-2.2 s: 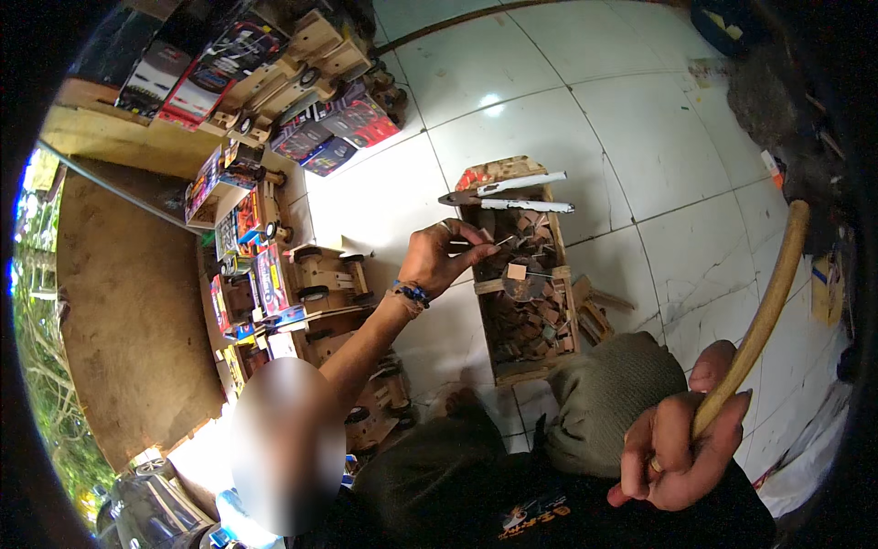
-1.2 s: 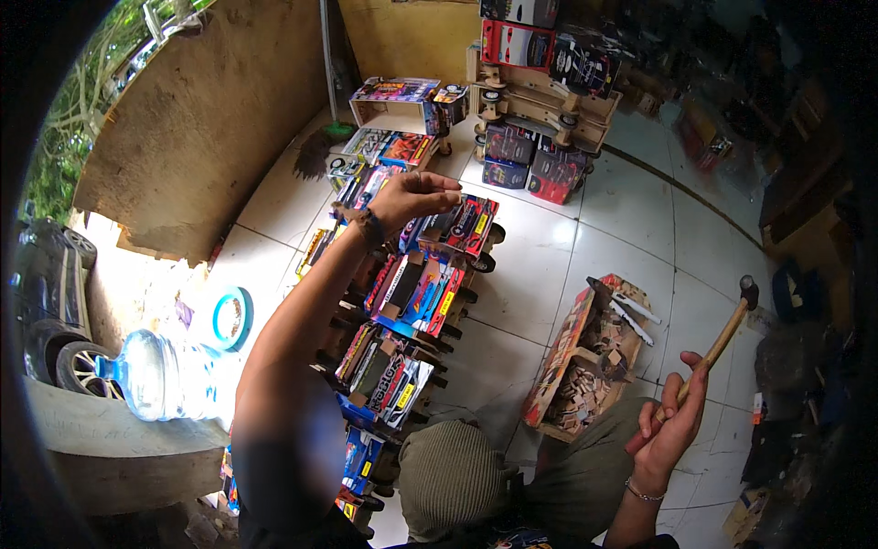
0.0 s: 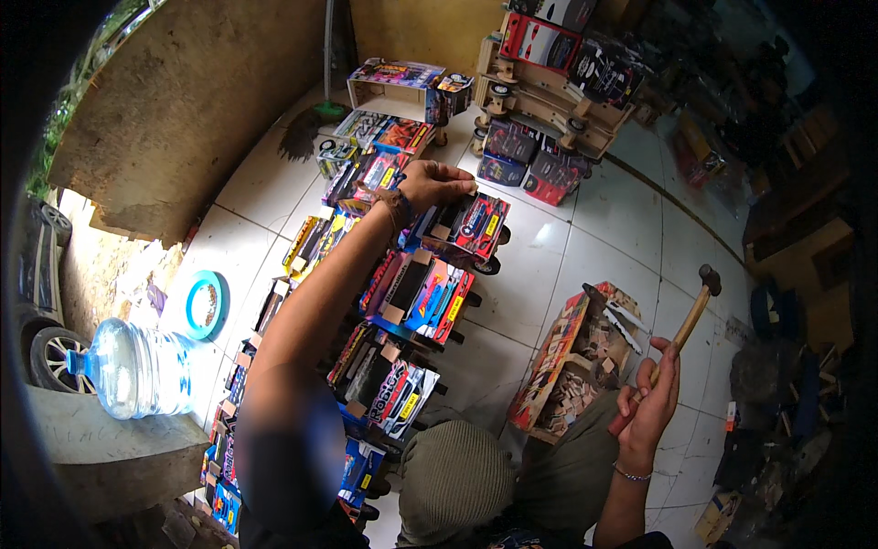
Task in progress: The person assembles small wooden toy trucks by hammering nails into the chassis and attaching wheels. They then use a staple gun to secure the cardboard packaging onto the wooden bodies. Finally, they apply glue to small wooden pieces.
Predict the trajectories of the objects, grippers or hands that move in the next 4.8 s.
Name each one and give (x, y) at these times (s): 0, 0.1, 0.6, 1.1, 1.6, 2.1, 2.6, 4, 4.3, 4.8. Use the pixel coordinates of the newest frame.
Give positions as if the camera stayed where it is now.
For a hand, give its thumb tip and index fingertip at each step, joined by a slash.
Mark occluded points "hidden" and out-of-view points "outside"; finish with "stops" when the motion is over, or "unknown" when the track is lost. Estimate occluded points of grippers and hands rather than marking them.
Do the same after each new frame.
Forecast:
wooden-handled hammer: (678, 343) (678, 342) (645, 314) (564, 219) (522, 226) (516, 226) (520, 228) (719, 455) (730, 474) (750, 453)
left hand: (472, 186)/(470, 182) (471, 185)/(469, 181) (471, 188)/(468, 184) (472, 187)/(469, 183) (472, 185)/(468, 181) (470, 184)/(467, 180) (472, 187)/(467, 180) (521, 189)/(533, 178) (564, 334)/(570, 339) (562, 339)/(569, 333)
right hand: (677, 348)/(653, 341) (677, 348)/(653, 341) (642, 328)/(618, 320) (566, 249)/(565, 228) (535, 258)/(532, 212) (529, 260)/(523, 213) (531, 258)/(525, 212) (718, 465)/(717, 424) (715, 498)/(715, 466) (736, 490)/(742, 458)

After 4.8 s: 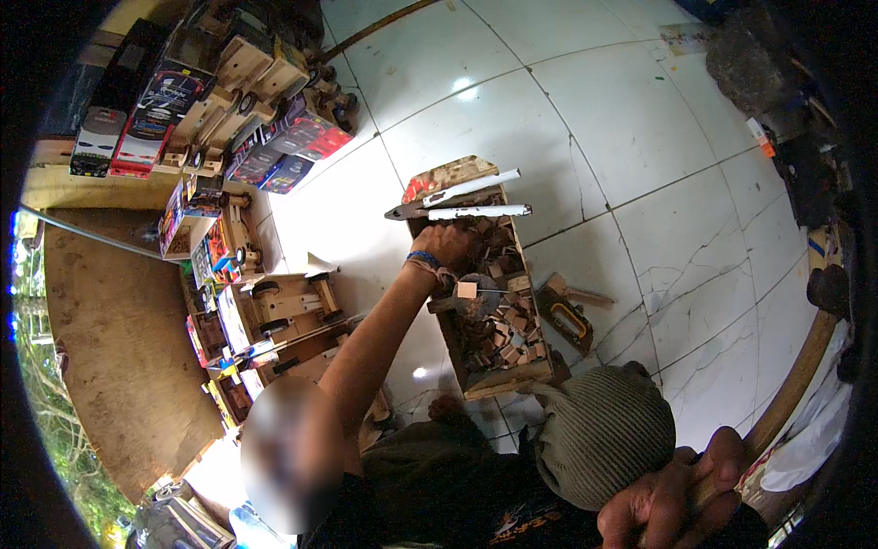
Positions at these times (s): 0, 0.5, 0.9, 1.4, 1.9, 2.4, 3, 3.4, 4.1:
wooden-handled hammer: (779, 409) (768, 422) (721, 437) (494, 386) (392, 375) (263, 389) (129, 411) (137, 392) (157, 337)
small wooden square with nail: hidden hidden (391, 237) (409, 408) (396, 436) (280, 418) (154, 417) (151, 405) (159, 340)
left hand: (469, 245)/(476, 227) (463, 246)/(474, 235) (371, 249)/(379, 246) (349, 414)/(377, 399) (364, 475)/(368, 458) (292, 472)/(277, 458) (176, 441)/(169, 439) (153, 436)/(144, 402) (159, 352)/(158, 331)
right hand: (729, 521)/(728, 470) (700, 538)/(700, 489) (667, 509)/(658, 486) (441, 468)/(446, 389) (402, 440)/(417, 415) (289, 428)/(304, 395) (143, 425)/(152, 409) (149, 414)/(164, 398) (157, 355)/(181, 346)

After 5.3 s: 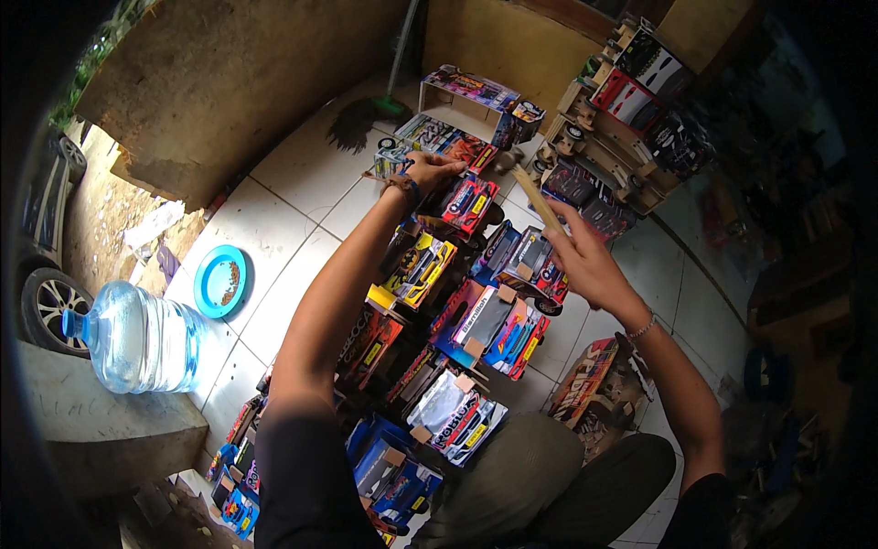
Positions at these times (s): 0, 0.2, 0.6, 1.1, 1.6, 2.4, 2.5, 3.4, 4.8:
wooden-handled hammer: (546, 215) (511, 193) (500, 184) (499, 191) (497, 192) (599, 175) (688, 204) (607, 470) (604, 471)
left hand: (459, 167)/(457, 168) (459, 168)/(457, 169) (460, 167)/(457, 167) (461, 166)/(457, 166) (460, 163)/(457, 167) (451, 162)/(449, 169) (441, 155)/(443, 161) (551, 461)/(557, 455) (559, 448)/(565, 441)
right hand: (551, 230)/(547, 207) (529, 220)/(520, 180) (519, 218)/(504, 175) (517, 213)/(497, 172) (519, 210)/(495, 172) (594, 196)/(603, 156) (669, 231)/(675, 194) (601, 466)/(597, 459) (600, 461)/(592, 459)

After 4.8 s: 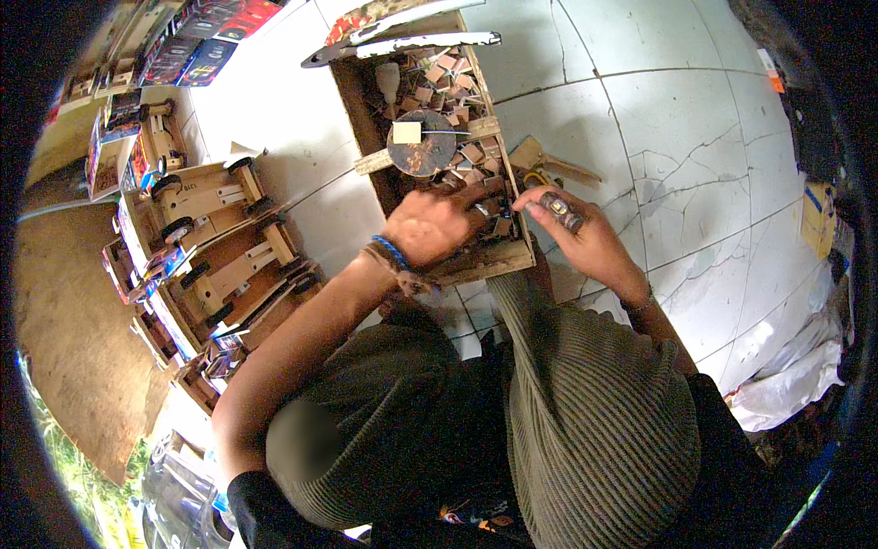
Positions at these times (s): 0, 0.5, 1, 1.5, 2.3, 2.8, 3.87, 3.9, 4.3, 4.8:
wooden-handled hammer: (561, 213) (562, 214) (559, 216) (546, 216) (743, 99) (667, 12) outside outside (75, 184) (100, 298)
small wooden square with nail: hidden hidden hidden (453, 221) (166, 297) (121, 320) (136, 257) stops
left hand: (469, 225)/(476, 203) (477, 231)/(490, 208) (470, 222)/(472, 198) (447, 234)/(449, 213) (172, 320)/(169, 285) (120, 326)/(117, 308) (135, 260)/(139, 256) stops

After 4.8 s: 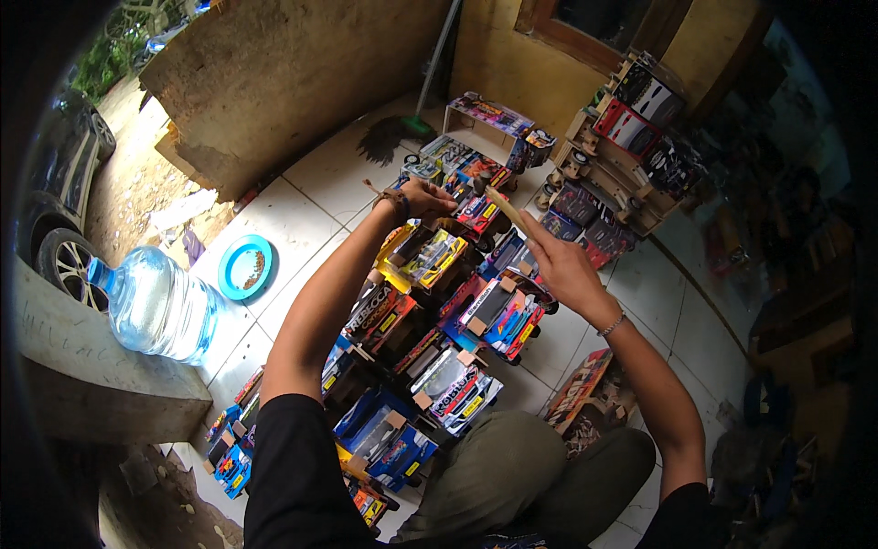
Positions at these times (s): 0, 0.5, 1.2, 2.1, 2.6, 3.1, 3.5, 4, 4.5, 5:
wooden-handled hammer: (517, 220) (501, 220) (498, 209) (500, 219) (561, 205) (704, 426) (601, 467) (607, 481) stops
metal staple gun with yellow trim: (584, 468) (584, 468) (584, 468) (584, 468) (584, 468) (584, 468) (584, 468) (584, 468) (600, 472) (694, 409)
left hand: (455, 206)/(451, 205) (455, 206)/(452, 205) (454, 205)/(451, 204) (453, 206)/(450, 204) (451, 204)/(447, 208) (435, 165)/(430, 154) (564, 310)/(585, 292) (569, 439)/(581, 419) (543, 546)/(531, 516) outside
right hand: (531, 243)/(526, 208) (516, 241)/(507, 209) (515, 243)/(508, 202) (522, 247)/(507, 204) (569, 234)/(575, 196) (702, 405)/(705, 400) (592, 462)/(600, 462) (556, 485)/(575, 469) (581, 482)/(585, 472) (696, 418)/(711, 392)

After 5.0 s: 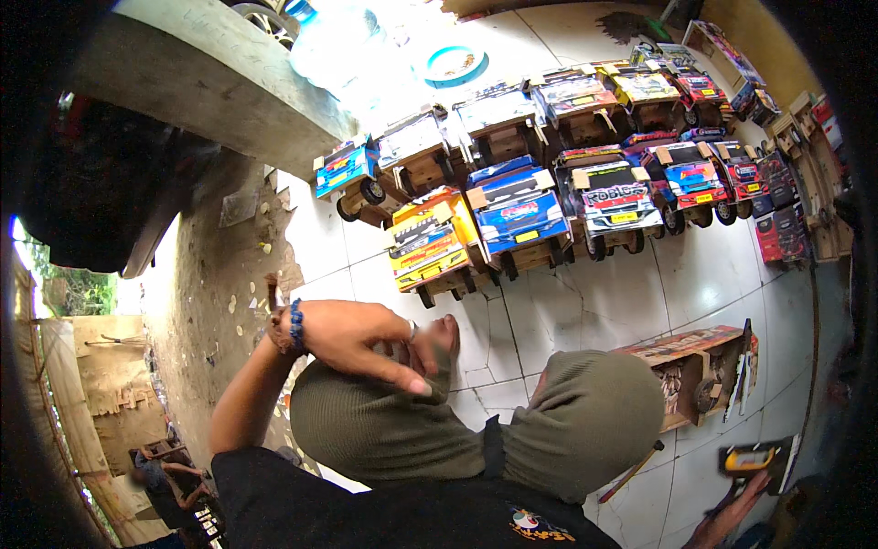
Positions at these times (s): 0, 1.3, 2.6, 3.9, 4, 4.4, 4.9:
metal staple gun with yellow trim: (756, 463) (422, 255) (443, 264) (419, 257) (432, 259) (440, 220) (295, 191)
left hand: (419, 392)/(428, 371) (445, 324)/(396, 231) (444, 316)/(402, 230) (454, 310)/(400, 226) (452, 312)/(397, 228) (410, 300)/(382, 225) (304, 220)/(328, 202)
right hand: (745, 478)/(771, 467) (428, 224)/(480, 276) (465, 258)/(486, 279) (433, 249)/(457, 245) (451, 244)/(482, 258) (465, 195)/(484, 234) (309, 135)/(331, 188)

